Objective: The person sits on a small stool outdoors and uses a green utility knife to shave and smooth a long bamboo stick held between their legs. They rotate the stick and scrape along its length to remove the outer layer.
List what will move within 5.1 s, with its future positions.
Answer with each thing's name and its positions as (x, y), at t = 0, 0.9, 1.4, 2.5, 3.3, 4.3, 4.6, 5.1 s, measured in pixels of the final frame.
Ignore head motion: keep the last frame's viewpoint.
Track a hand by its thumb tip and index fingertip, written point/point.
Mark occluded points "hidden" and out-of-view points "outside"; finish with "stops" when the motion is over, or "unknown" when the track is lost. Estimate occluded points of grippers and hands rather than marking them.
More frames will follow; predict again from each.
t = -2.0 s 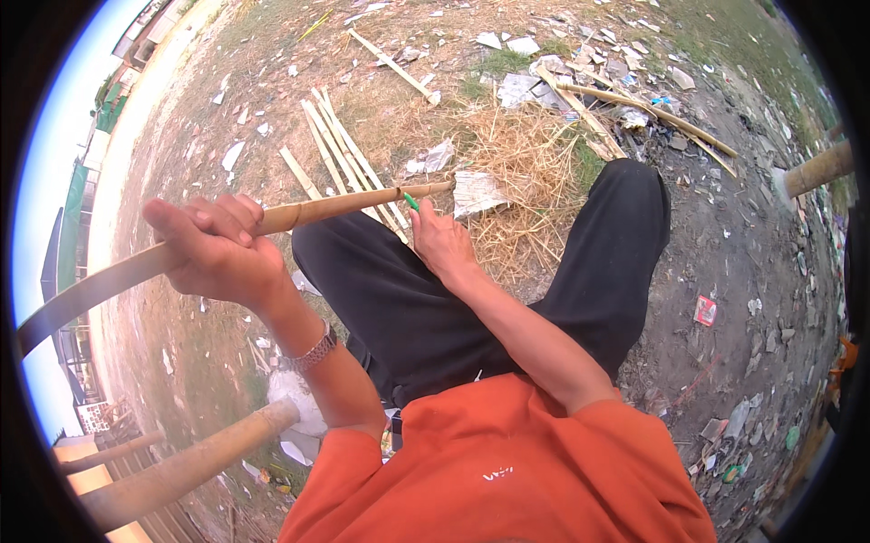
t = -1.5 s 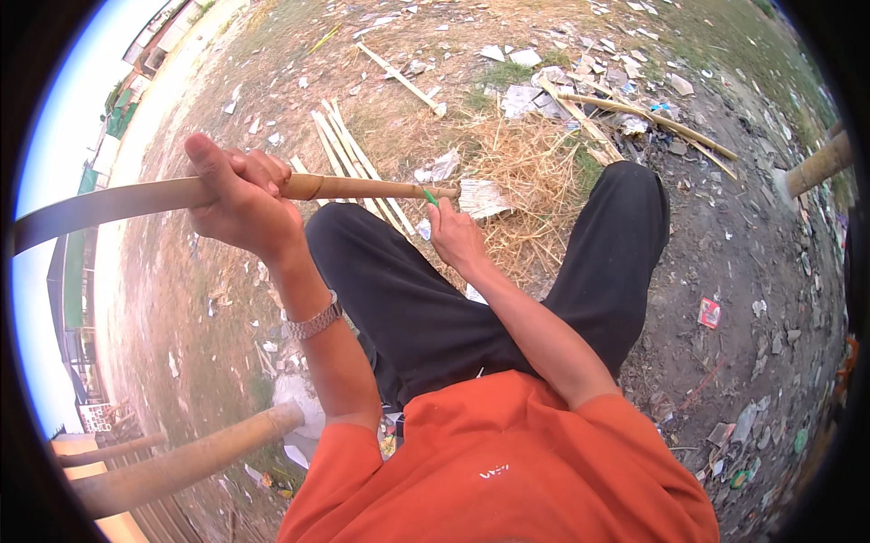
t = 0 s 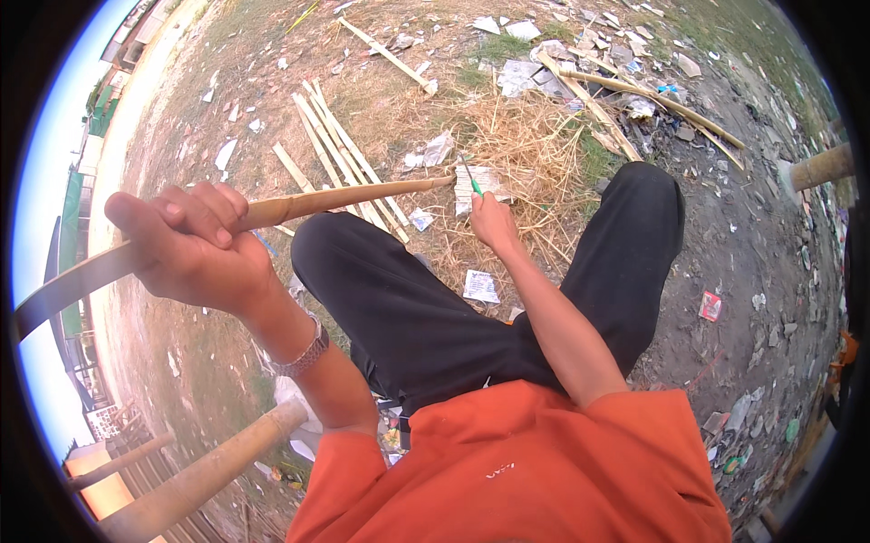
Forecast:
long bamboo stick: (272, 212) (308, 265) (321, 270) (335, 309) (318, 287) (315, 282) (321, 284) (304, 277)
green utility knife: (476, 186) (445, 213) (390, 230) (396, 254) (430, 236) (435, 223) (438, 220) (426, 223)
left hand: (108, 212)/(175, 230) (142, 263)/(217, 274) (137, 265)/(220, 278) (175, 305)/(259, 294) (151, 294)/(229, 289) (148, 295)/(224, 286) (154, 305)/(230, 292) (143, 300)/(214, 296)
right hand: (474, 197)/(483, 207) (445, 227)/(452, 234) (392, 254)/(406, 255) (405, 279)/(423, 279) (429, 250)/(443, 253) (438, 238)/(448, 243) (440, 231)/(447, 235) (435, 241)/(427, 252)

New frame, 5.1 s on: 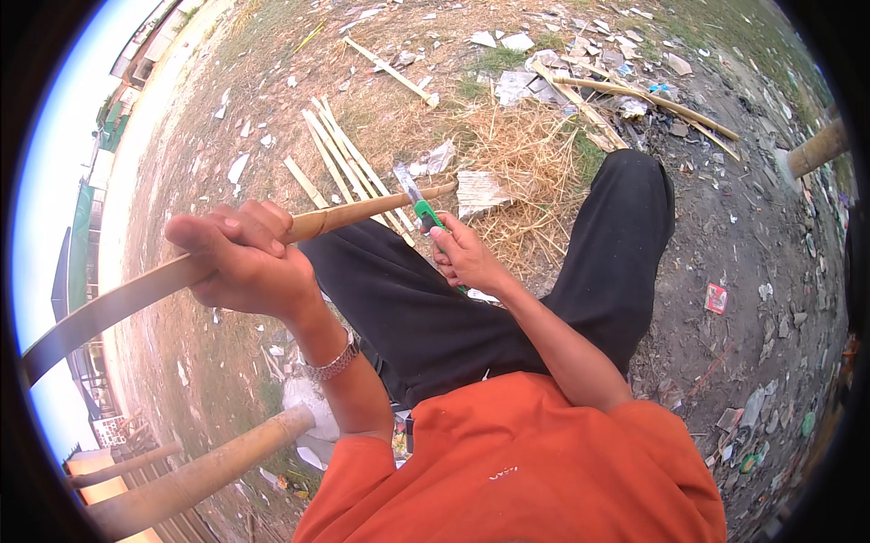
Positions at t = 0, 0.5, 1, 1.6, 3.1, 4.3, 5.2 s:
long bamboo stick: (309, 224) (315, 224) (311, 228) (275, 231) (285, 166) (266, 152) (274, 161)
green utility knife: (426, 213) (416, 211) (411, 211) (499, 243) (421, 189) (426, 191) (444, 198)
left hand: (170, 227)/(229, 239) (171, 235)/(233, 242) (169, 249)/(229, 247) (150, 213)/(203, 225) (165, 120)/(213, 144) (155, 125)/(190, 145) (165, 115)/(206, 145)
right hand: (434, 230)/(427, 242) (421, 225)/(433, 234) (418, 225)/(431, 235) (480, 227)/(488, 239) (430, 198)/(435, 214) (426, 195)/(436, 201) (445, 208)/(457, 213)

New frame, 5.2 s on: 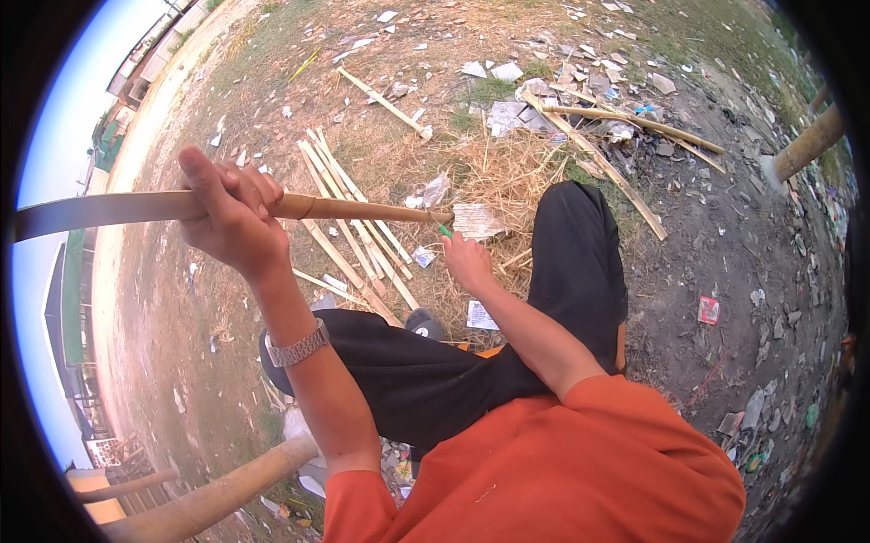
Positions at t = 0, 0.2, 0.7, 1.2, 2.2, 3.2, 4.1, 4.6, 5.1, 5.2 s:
long bamboo stick: (296, 206) (307, 213) (284, 203) (290, 222) (287, 215) (289, 210) (284, 216) (289, 222) (274, 226) (281, 230)
green utility knife: (444, 231) (492, 244) (380, 224) (402, 238) (447, 240) (433, 227) (398, 215) (364, 237) (397, 237) (377, 226)
left hand: (185, 154)/(227, 187) (191, 153)/(234, 184) (178, 155)/(223, 184) (182, 173)/(231, 202) (179, 179)/(225, 197) (167, 185)/(213, 204) (171, 183)/(216, 207) (179, 187)/(227, 209) (175, 187)/(221, 206) (181, 184)/(229, 205)
right hand: (445, 241)/(456, 245) (476, 251)/(486, 258) (390, 239)/(399, 250) (402, 248)/(414, 255) (446, 251)/(454, 258) (437, 235)/(444, 242) (409, 225)/(417, 239) (375, 252)/(391, 258) (394, 248)/(408, 252) (384, 245)/(397, 249)

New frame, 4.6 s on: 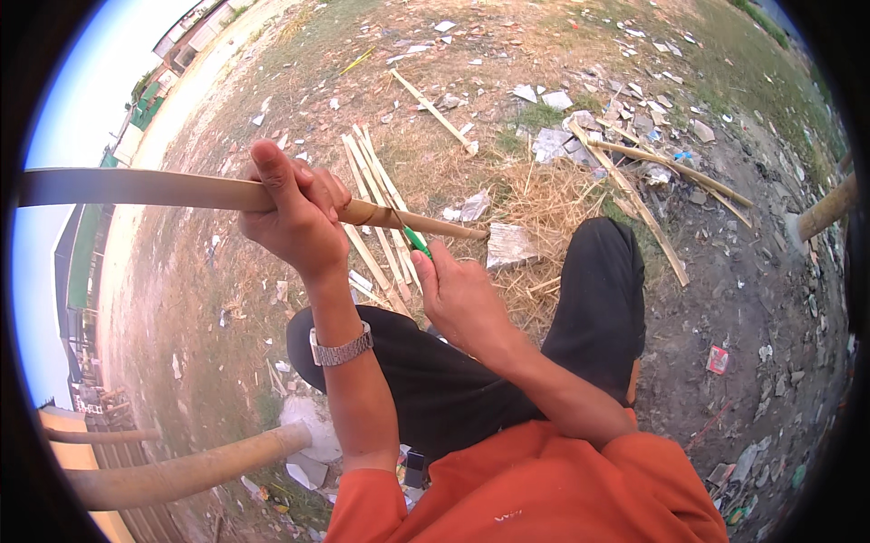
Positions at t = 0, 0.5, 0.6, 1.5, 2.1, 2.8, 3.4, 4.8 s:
long bamboo stick: (359, 212) (342, 213) (349, 218) (352, 227) (356, 232) (359, 220) (366, 221) (353, 204)
green utility knife: (415, 240) (443, 246) (427, 232) (424, 224) (484, 268) (470, 256) (475, 261) (467, 249)
left hand: (251, 152)/(294, 186) (245, 151)/(287, 182) (254, 149)/(296, 183) (260, 154)/(299, 187) (267, 155)/(309, 187) (262, 142)/(302, 177) (262, 146)/(303, 178) (227, 158)/(274, 181)
right hand: (424, 257)/(436, 266) (440, 256)/(450, 262) (433, 252)/(442, 258) (420, 246)/(433, 253) (480, 273)/(489, 284) (465, 256)/(472, 265) (470, 264)/(475, 276) (468, 257)/(474, 266)

